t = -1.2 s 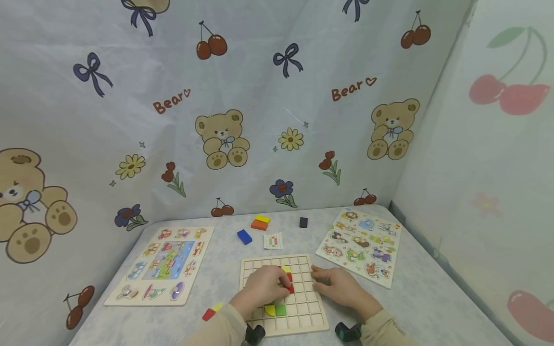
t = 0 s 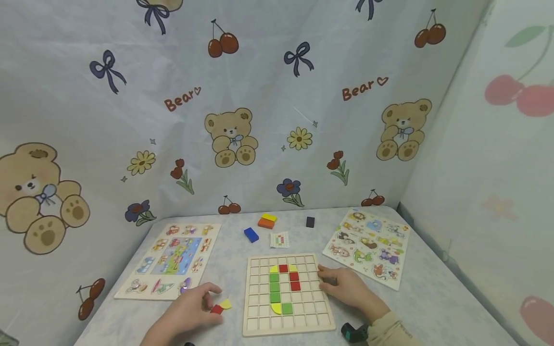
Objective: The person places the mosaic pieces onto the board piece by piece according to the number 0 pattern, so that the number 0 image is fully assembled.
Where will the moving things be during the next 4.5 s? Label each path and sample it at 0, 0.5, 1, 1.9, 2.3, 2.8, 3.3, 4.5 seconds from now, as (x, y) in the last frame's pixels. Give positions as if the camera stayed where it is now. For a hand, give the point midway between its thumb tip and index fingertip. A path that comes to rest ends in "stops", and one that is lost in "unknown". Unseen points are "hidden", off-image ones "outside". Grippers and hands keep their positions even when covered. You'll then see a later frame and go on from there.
red square mosaic tile: (216, 310) (217, 303) (248, 298) (299, 299) stops
yellow quarter-circle mosaic tile: (226, 305) (226, 305) (226, 305) (226, 305) (226, 305) (226, 305) (229, 303) (288, 306)
left hand: (225, 308) (222, 306) (253, 303) (303, 305) (301, 302) (236, 287) (236, 305) (292, 312)

